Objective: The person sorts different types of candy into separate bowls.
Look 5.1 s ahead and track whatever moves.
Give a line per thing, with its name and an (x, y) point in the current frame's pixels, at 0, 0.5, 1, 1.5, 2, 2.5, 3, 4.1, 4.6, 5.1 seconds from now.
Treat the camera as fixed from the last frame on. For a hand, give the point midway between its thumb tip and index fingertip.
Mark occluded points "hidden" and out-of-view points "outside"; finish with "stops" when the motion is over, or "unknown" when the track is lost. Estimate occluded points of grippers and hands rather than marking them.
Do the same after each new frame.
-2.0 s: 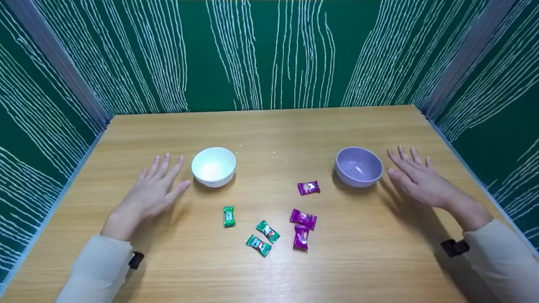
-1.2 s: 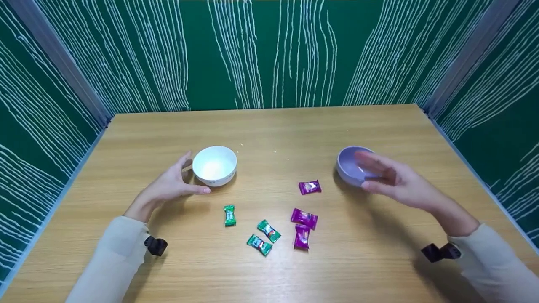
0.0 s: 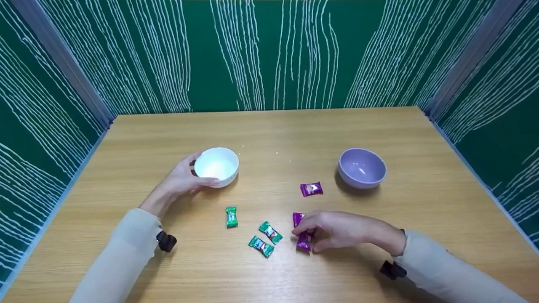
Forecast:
purple wrapped candy: (304, 242) (301, 242) (298, 236) (288, 210) (276, 195) (260, 183) (242, 172) (221, 173) stops
right hand: (314, 241) (313, 241) (308, 236) (296, 209) (286, 197) (269, 182) (251, 169) (236, 156) (249, 155) (279, 176)

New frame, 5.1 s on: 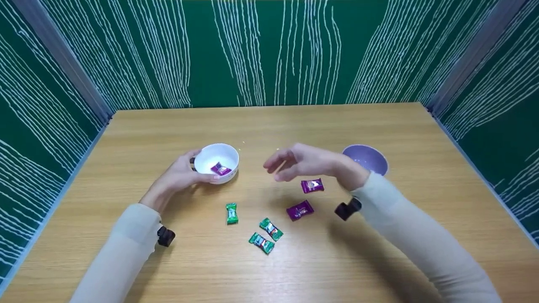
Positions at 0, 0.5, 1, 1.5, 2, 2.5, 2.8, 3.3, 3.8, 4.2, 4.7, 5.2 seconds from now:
purple wrapped candy: (300, 210) (300, 210) (297, 212) (295, 213) (294, 213) (288, 206) (279, 199) (259, 186) (230, 156) (221, 154) (211, 166) (211, 166)
right hand: (280, 173) (304, 198) (304, 208) (304, 213) (304, 214) (298, 207) (287, 199) (265, 184) (238, 152) (235, 147) (244, 148) (266, 161)

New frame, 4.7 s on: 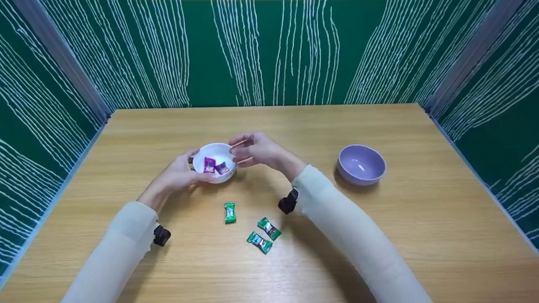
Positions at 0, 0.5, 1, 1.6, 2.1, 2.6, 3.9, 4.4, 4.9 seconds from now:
purple wrapped candy: (310, 186) (310, 186) (310, 186) (310, 187) (310, 191) (309, 196) (256, 160) (245, 156) (230, 158)
right hand: (243, 148) (265, 161) (293, 174) (315, 183) (314, 188) (312, 193) (264, 150) (250, 146) (240, 149)

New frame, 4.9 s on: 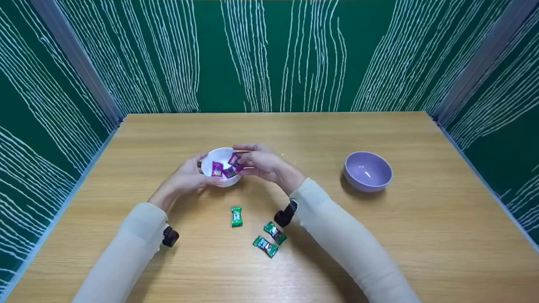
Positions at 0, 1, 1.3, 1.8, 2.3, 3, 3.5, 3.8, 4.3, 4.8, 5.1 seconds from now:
purple wrapped candy: (237, 162) (221, 167) stops
green wrapped candy: (237, 216) (237, 216) (237, 216) (237, 216) (237, 216) (237, 216) (238, 217) (237, 218) (240, 216) (252, 215) (268, 209)
left hand: (226, 164) (226, 165) (220, 157) (235, 168) (246, 193) (252, 213) (252, 218) (250, 219) (254, 217) (266, 216) (282, 209)
right hand: (247, 153) (247, 157) (251, 156) (317, 147) (382, 158) (388, 164) stops

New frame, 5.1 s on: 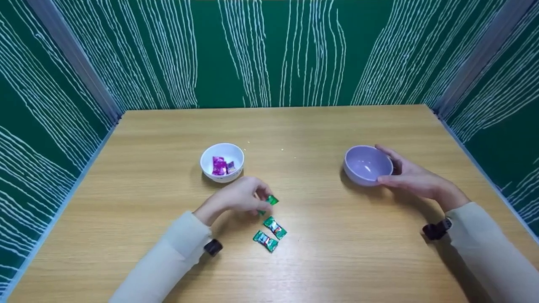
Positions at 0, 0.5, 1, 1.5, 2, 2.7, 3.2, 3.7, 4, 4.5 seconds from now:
green wrapped candy: (269, 204) (287, 194) (323, 172) (353, 164) (368, 166) (362, 172) stops
left hand: (282, 204) (300, 192) (338, 171) (366, 159) (382, 161) (379, 166) (353, 178) (297, 215) (292, 226) (290, 230)

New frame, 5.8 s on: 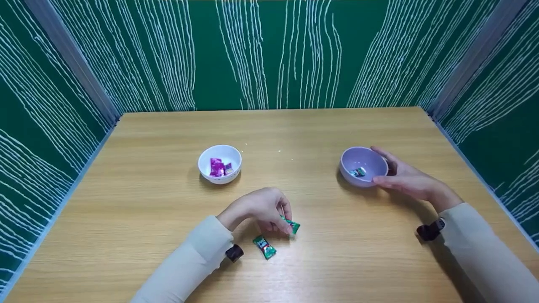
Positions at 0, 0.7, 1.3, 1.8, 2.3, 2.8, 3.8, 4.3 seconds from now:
green wrapped candy: (291, 226) (312, 222) (325, 201) (340, 190) (357, 173) (364, 161) (360, 170) (360, 170)
left hand: (299, 226) (322, 221) (339, 200) (355, 188) (373, 170) (376, 159) (380, 156) (359, 166)

